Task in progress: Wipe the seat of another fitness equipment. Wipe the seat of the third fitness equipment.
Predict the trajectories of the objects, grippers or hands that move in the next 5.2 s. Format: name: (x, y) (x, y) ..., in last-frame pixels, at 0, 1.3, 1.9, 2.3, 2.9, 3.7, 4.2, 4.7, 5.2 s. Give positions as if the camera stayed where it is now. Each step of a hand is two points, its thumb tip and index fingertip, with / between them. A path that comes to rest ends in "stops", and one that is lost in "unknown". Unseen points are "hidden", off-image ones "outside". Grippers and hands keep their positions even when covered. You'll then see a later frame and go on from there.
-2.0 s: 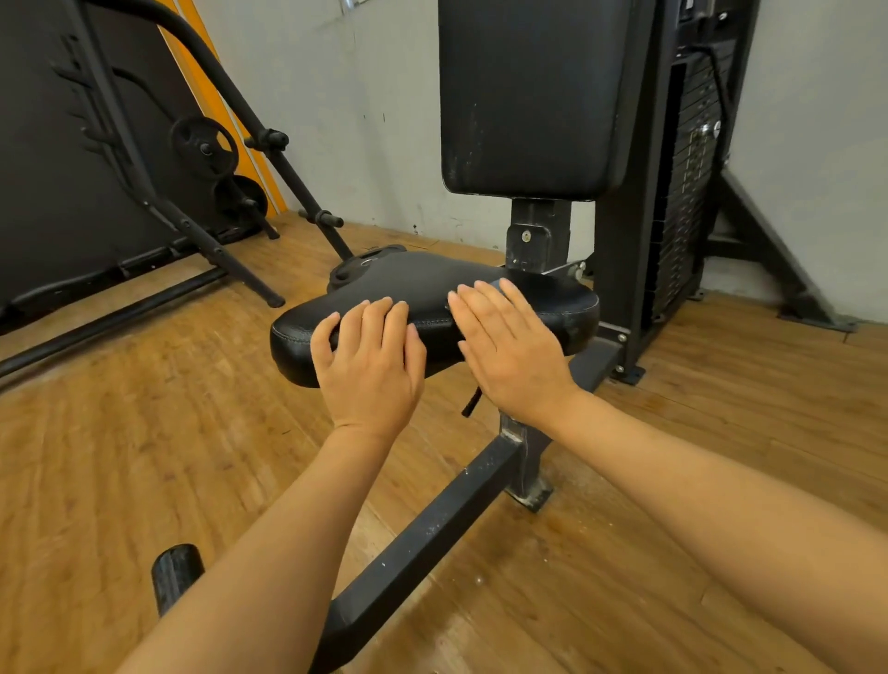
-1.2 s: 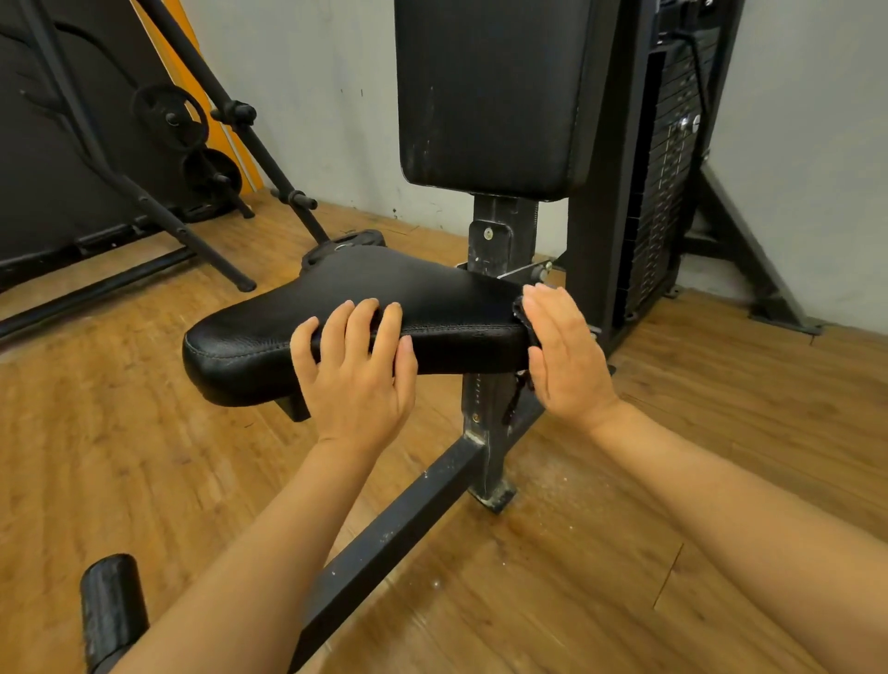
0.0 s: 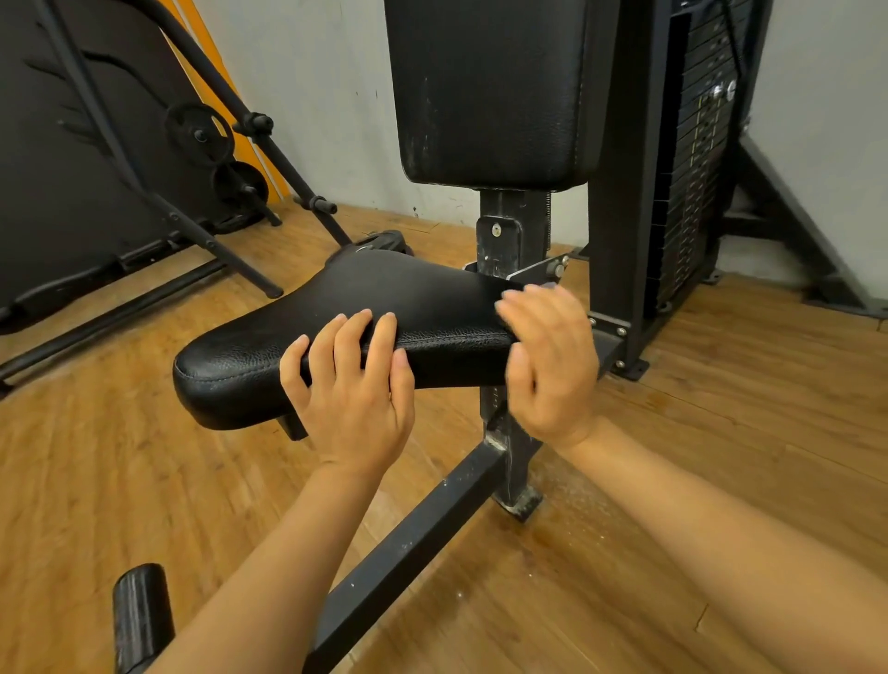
left hand: (386, 339)/(372, 312) (266, 413)/(264, 368) outside unknown
right hand: (521, 331)/(507, 293) (305, 416)/(314, 399) unknown

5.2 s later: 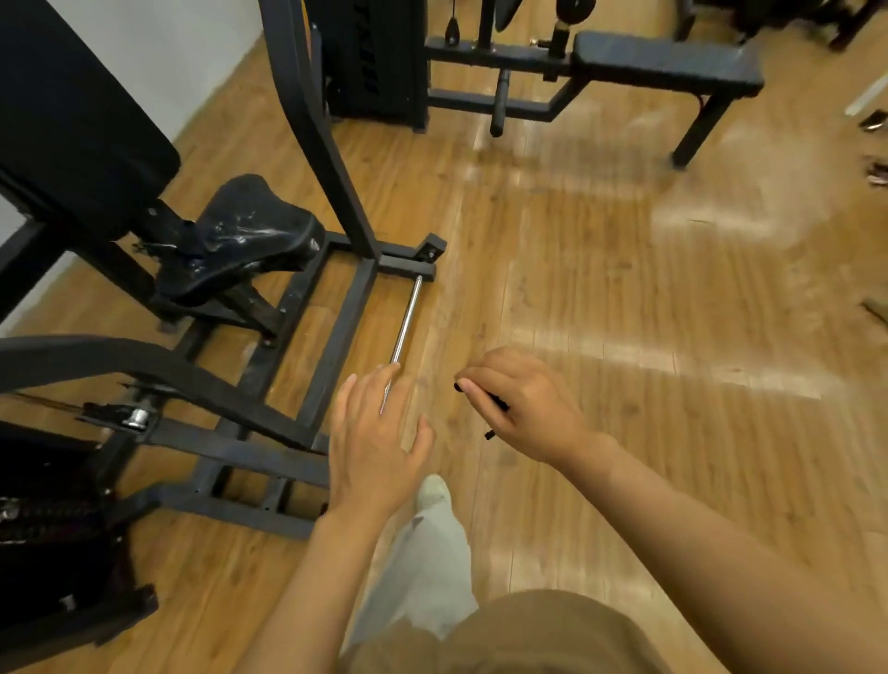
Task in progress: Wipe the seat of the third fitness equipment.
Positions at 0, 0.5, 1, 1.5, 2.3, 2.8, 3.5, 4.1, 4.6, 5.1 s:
small dark cleaning pad with strap: (493, 400) (416, 232) (343, 154) hidden hidden (173, 272) (174, 272) (177, 283) (200, 274) (210, 264)
left hand: (417, 413)/(408, 377) (366, 257)/(355, 231) (317, 191)/(295, 186) (239, 207)/(222, 210) (197, 267)/(181, 275) (192, 278)/(178, 285) (193, 280)/(174, 291) (198, 284)/(172, 298) (198, 277)/(165, 298) (207, 284)/(165, 300)
right hand: (464, 376)/(461, 378) (388, 217)/(389, 231) (314, 148)/(318, 164) (234, 163)/(243, 180) (150, 245)/(168, 258) (159, 270)/(146, 283) (168, 274)/(156, 284) (174, 282)/(164, 295) (201, 276)/(190, 292) (214, 272)/(202, 286)

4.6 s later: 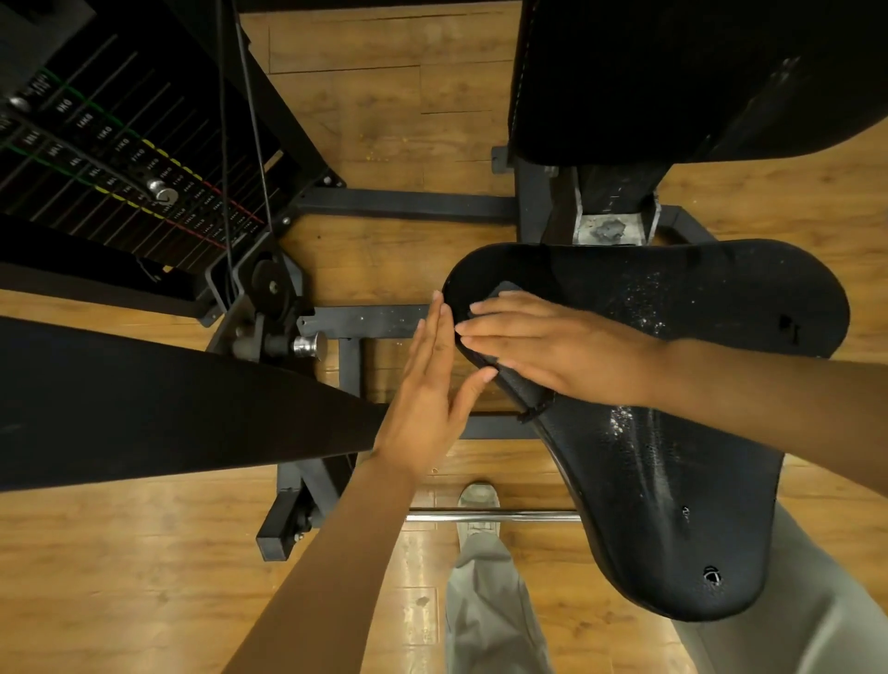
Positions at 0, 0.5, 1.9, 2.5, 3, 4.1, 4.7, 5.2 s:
small dark cleaning pad with strap: (511, 347) (534, 372) (535, 290) (560, 292) (566, 266) (618, 270) (654, 250) (672, 286)
left hand: (491, 368)/(438, 301) (488, 378)/(440, 297) (492, 330)/(469, 285) (509, 323)/(477, 275) (511, 322)/(477, 274) (544, 315)/(518, 267) stops
right hand: (502, 362)/(468, 337) (513, 402)/(481, 369) (535, 305)/(538, 262) (553, 305)/(549, 268) (564, 280)/(569, 240) (615, 290)/(613, 245) (647, 268)/(653, 223) (666, 298)/(668, 252)

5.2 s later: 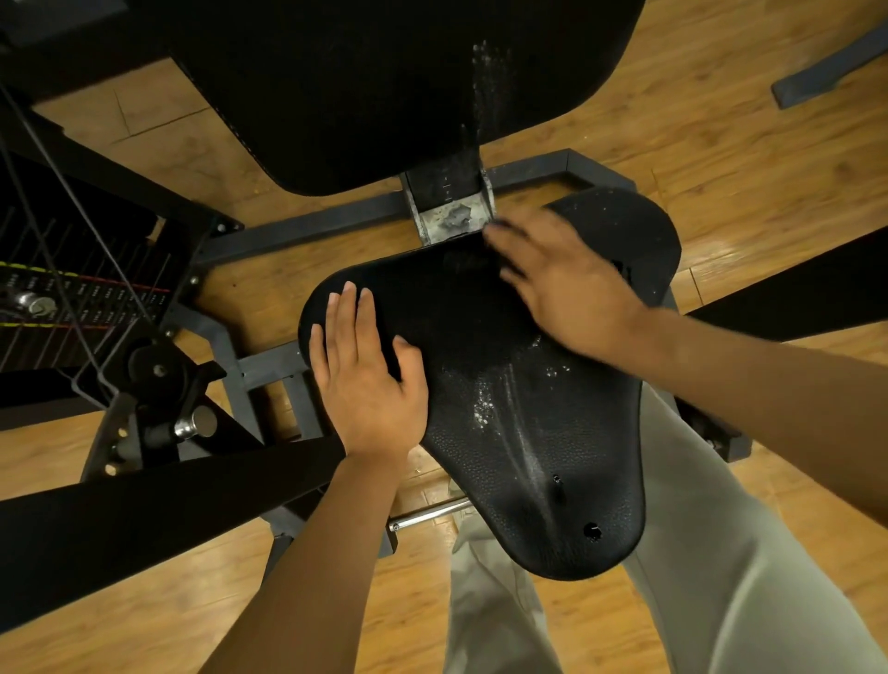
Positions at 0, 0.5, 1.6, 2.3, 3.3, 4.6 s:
small dark cleaning pad with strap: (516, 260) (530, 274) (577, 210) (578, 226) (632, 210) (623, 284)
left hand: (392, 335)/(359, 291) (406, 330)/(374, 289) (427, 313)/(406, 284) stops
right hand: (514, 274)/(503, 229) (514, 288)/(513, 255) (576, 205)/(565, 178) (544, 256)/(556, 236) (608, 210)/(622, 174) (605, 296)/(597, 250)

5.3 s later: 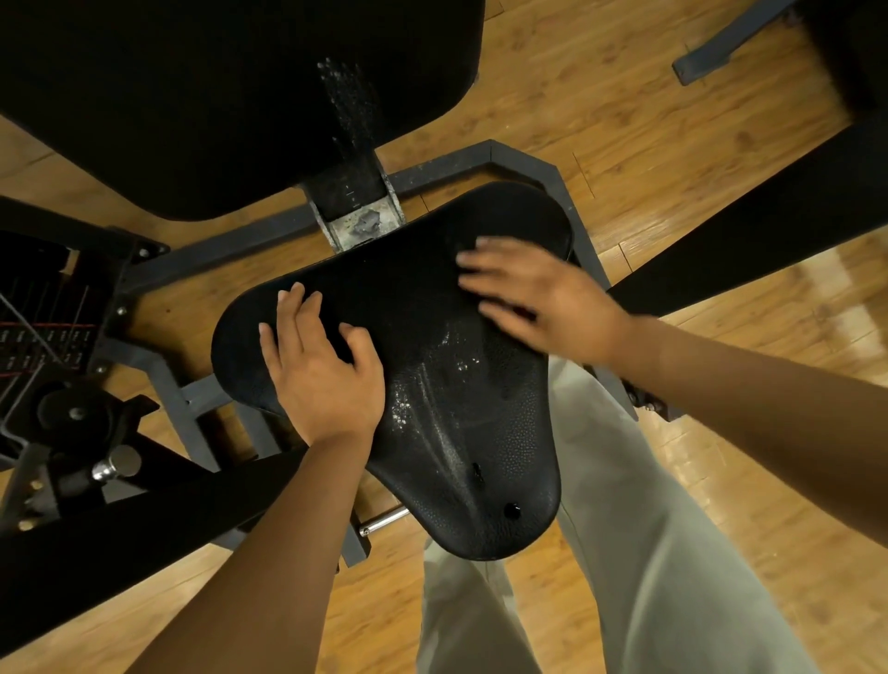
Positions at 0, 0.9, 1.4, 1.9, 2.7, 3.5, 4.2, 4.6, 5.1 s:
small dark cleaning pad with strap: (513, 302) (476, 303) (455, 278) (455, 402) (419, 406) (342, 369) (305, 383) (362, 435) (319, 379)
left hand: (334, 323)/(310, 297) (335, 322)/(312, 293) (339, 324)/(309, 288) (336, 358)/(310, 305) (316, 395)/(300, 338) (292, 413)/(266, 356) (273, 415)/(258, 357) (272, 413)/(260, 357) (280, 413)/(256, 357)
right hand: (484, 302)/(466, 276) (446, 314)/(434, 277) (431, 296)/(413, 260) (446, 422)/(415, 397) (410, 428)/(380, 399) (341, 391)/(319, 355) (320, 405)/(299, 357) (357, 457)/(345, 401) (319, 399)/(308, 343)

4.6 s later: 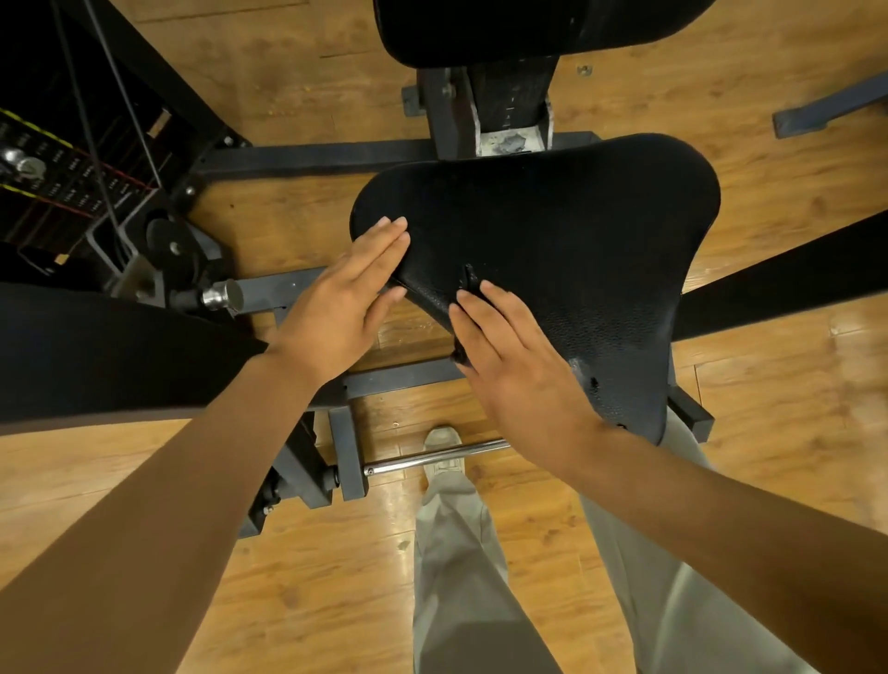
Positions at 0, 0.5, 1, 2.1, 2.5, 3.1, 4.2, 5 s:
small dark cleaning pad with strap: (479, 331) (447, 269) (520, 361) (573, 385) (607, 337) (625, 386) (620, 421) (628, 473)
left hand: (398, 286)/(398, 231) (396, 293)/(393, 230) (437, 283)/(407, 233) (460, 289)/(422, 238) (486, 297)/(454, 247) (481, 297)/(452, 248) stops
right hand: (468, 350)/(472, 294) (437, 291)/(451, 229) (495, 362)/(481, 298) (535, 396)/(535, 336) (573, 332)/(559, 293) (589, 383)/(571, 345) (600, 404)/(607, 356) (602, 453)/(606, 404)

